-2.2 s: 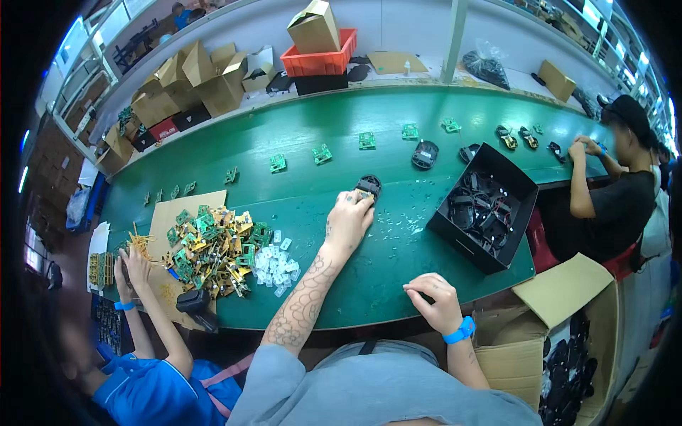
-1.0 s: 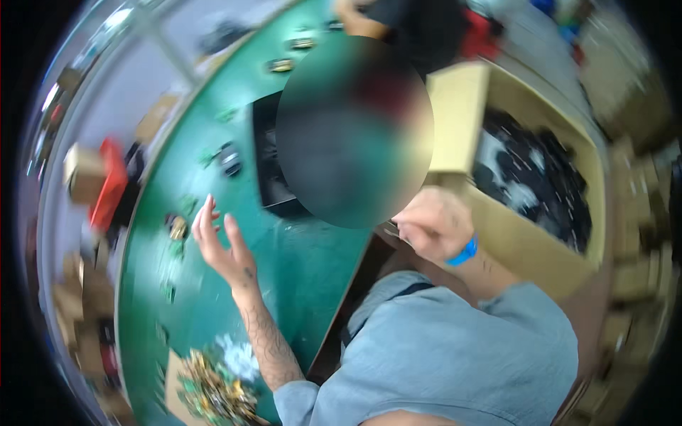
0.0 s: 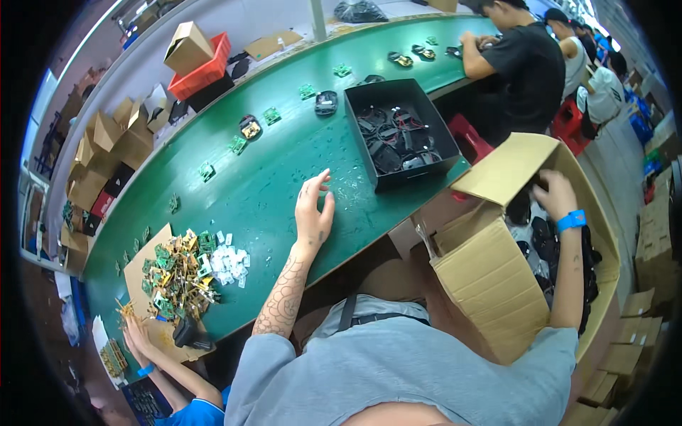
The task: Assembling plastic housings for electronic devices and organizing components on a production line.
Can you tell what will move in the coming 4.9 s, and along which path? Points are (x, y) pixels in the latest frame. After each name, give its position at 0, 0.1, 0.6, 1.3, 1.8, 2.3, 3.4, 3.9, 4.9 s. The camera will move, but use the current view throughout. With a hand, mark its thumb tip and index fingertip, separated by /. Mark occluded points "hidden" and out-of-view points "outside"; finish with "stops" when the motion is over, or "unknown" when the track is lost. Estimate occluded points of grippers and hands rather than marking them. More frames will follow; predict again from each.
black mouse base: hidden hidden hidden (303, 214) (296, 210) (296, 210) (294, 210) (291, 205) (290, 201)
clear plastic lens: hidden hidden hidden hidden (251, 232) (266, 220) (297, 211) (301, 210) (307, 204)
left hand: (335, 199)/(332, 172) (328, 191)/(326, 167) (313, 192)/(313, 170) (259, 259)/(247, 248) (249, 243)/(242, 233) (267, 226)/(262, 215) (291, 218)/(289, 218) (297, 217)/(295, 214) (288, 194)/(285, 192)
right hand: (538, 191)/(541, 175) (499, 140)/(494, 120) (410, 112)/(401, 108) (291, 195)/(307, 182) (325, 208)/(319, 203) (335, 214)/(330, 212) (325, 222)/(316, 216) (325, 220)/(315, 214) (359, 215)/(349, 211)

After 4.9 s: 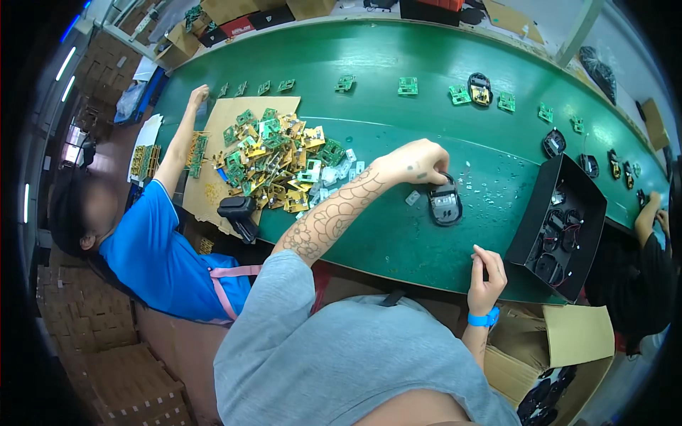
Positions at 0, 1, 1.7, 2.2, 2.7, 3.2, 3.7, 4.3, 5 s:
black mouse base: (444, 199) (515, 136) (530, 144) stops
clear plastic lens: (447, 202) (500, 133) hidden hidden hidden hidden hidden hidden hidden
left hand: (440, 179)/(438, 173) (485, 130)/(478, 134) (521, 122)/(519, 120) (508, 127)/(516, 120) (186, 143)/(161, 107) (172, 172)/(146, 133) (202, 204)/(181, 154) (343, 201)/(338, 181) (393, 224)/(388, 193)
right hand: (476, 258)/(473, 248) (465, 260)/(466, 249) (464, 259)/(464, 250) (473, 261)/(471, 251) (462, 237)/(454, 224) (453, 246)/(446, 234) (470, 239)/(461, 227) (440, 226)/(438, 212) (569, 244)/(577, 229)

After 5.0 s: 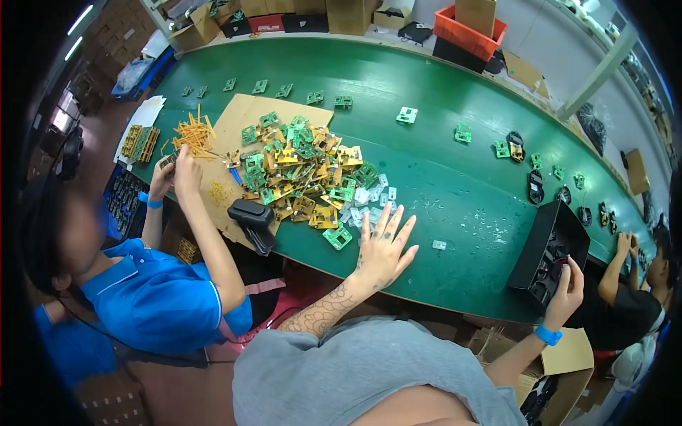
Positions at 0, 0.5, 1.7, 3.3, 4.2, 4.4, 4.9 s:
black mouse base: hidden (554, 261) (456, 242) (461, 242) (465, 241) (467, 241) (473, 207)
clear plastic lens: (439, 245) (439, 245) (445, 239) (436, 224) (475, 241) (466, 243) (467, 206)
left hand: (412, 249)/(413, 219) (413, 250)/(415, 221) (434, 252)/(435, 241) (416, 228)/(418, 224) (453, 241)/(456, 234) (459, 224)/(462, 216) (455, 186)/(455, 181)
right hand: (559, 272)/(566, 260) (536, 272)/(541, 263) (479, 252)/(484, 240) (460, 261)/(461, 251) (457, 260)/(458, 250) (456, 260)/(458, 249) (472, 275)/(475, 264)

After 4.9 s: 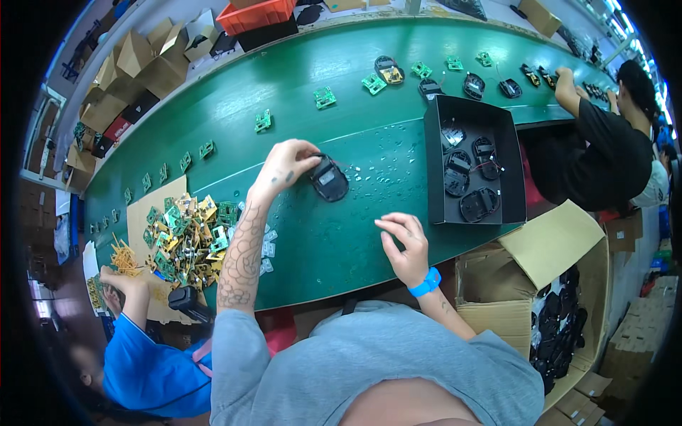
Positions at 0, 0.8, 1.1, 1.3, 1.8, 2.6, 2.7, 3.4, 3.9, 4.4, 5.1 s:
black cardboard box: (474, 162) (474, 162) (474, 162) (474, 162) (474, 162) (382, 213) (377, 219) (358, 221) (360, 223) (363, 225) (409, 111)
black mouse base: (430, 91) (430, 91) (430, 91) (430, 91) (430, 91) (430, 91) (430, 91) (445, 90) (456, 88) stops
black mouse base: (327, 178) (380, 106) (382, 111) (388, 108) (402, 103) stops
clear plastic lens: (327, 178) (374, 108) (373, 113) (377, 110) hidden hidden hidden hidden hidden hidden hidden
left hand: (315, 162)/(315, 156) (356, 102)/(351, 105) (355, 111)/(350, 112) (360, 110)/(357, 112) (378, 113)/(375, 109) (318, 177)/(322, 143) (308, 192)/(311, 156) (289, 211)/(289, 173) (290, 206)/(278, 167) (295, 205)/(286, 177) (330, 96)/(326, 58)
right hand: (384, 236)/(377, 225) (384, 246)/(380, 239) (382, 247)/(377, 240) (382, 247)/(378, 240) (434, 226)/(438, 203) (423, 164)/(414, 158) (445, 82)/(448, 81) (450, 100)/(433, 80) (448, 88)/(435, 72) (370, 243)/(350, 197) (440, 152)/(463, 108)

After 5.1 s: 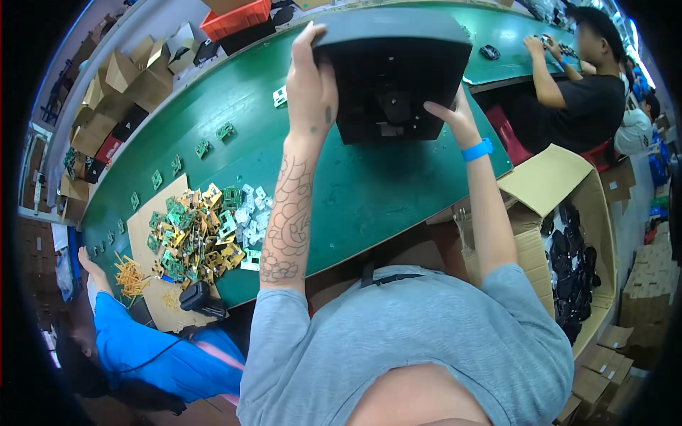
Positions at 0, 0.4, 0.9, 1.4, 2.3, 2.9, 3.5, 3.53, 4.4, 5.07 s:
black cardboard box: (391, 77) (347, 85) (382, 54) outside hidden hidden hidden hidden hidden hidden
black mouse base: hidden hidden hidden (369, 156) (366, 151) (315, 188) (327, 184) (328, 184) (354, 194) (343, 195)
black mouse base: hidden hidden hidden (360, 123) (360, 123) (383, 133) (424, 129) stops
black mouse base: hidden hidden hidden (378, 172) (378, 172) (388, 175) (425, 164) stops
left hand: (323, 64)/(317, 33) (333, 134)/(312, 123) (385, 163)/(364, 135) (386, 168)/(369, 139) (366, 156)/(359, 132) (301, 195)/(296, 167) (269, 193)/(262, 185) (272, 191)/(265, 185) (295, 191)/(290, 187) (340, 204)/(342, 199)
right hand: (424, 107)/(437, 68) (408, 111)/(423, 65) (428, 88)/(458, 54) outside (420, 49)/(404, 43) (396, 167)/(381, 146) (340, 192)/(329, 176) (339, 194)/(328, 177) (370, 212)/(358, 196) (362, 215)/(356, 199)

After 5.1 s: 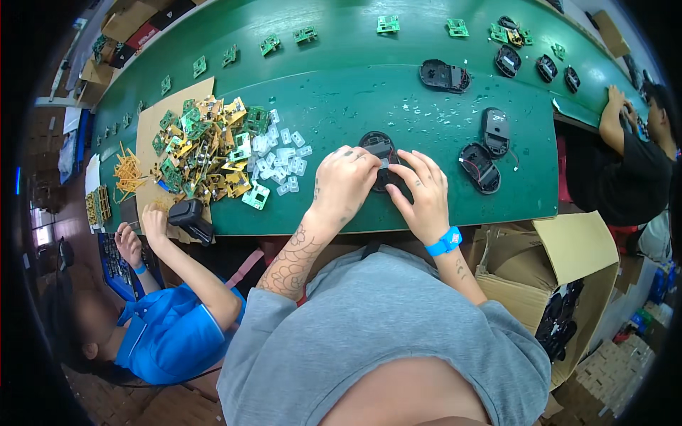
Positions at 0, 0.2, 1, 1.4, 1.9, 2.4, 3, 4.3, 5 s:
black mouse base: (378, 160) (377, 161) (380, 164) (381, 165) (375, 111) (460, 53) (476, 42) (487, 47) (487, 47)
black mouse base: (444, 76) (444, 76) (444, 76) (444, 76) (407, 121) (402, 149) stops
clear plastic lens: (383, 163) (381, 162) (375, 163) (373, 166) (365, 112) (449, 53) (461, 40) hidden hidden
green circuit board: (305, 34) (305, 34) (305, 34) (305, 34) (305, 34) (305, 34) (305, 34) (305, 34) (334, 9)
left hand: (373, 169)/(376, 165) (372, 168)/(374, 165) (367, 128)/(370, 116) (366, 142)/(368, 135) (343, 100)/(339, 99) (433, 48)/(423, 51) (452, 39)/(442, 41) (413, 20)/outside (331, 17)/(334, 1)
right hand: (390, 189)/(391, 170) (390, 189)/(391, 170) (398, 191)/(398, 169) (445, 157)/(445, 137) (407, 144)/(409, 132) (402, 196)/(399, 188) (400, 198)/(401, 190) (405, 197)/(401, 191) (407, 199)/(402, 190)

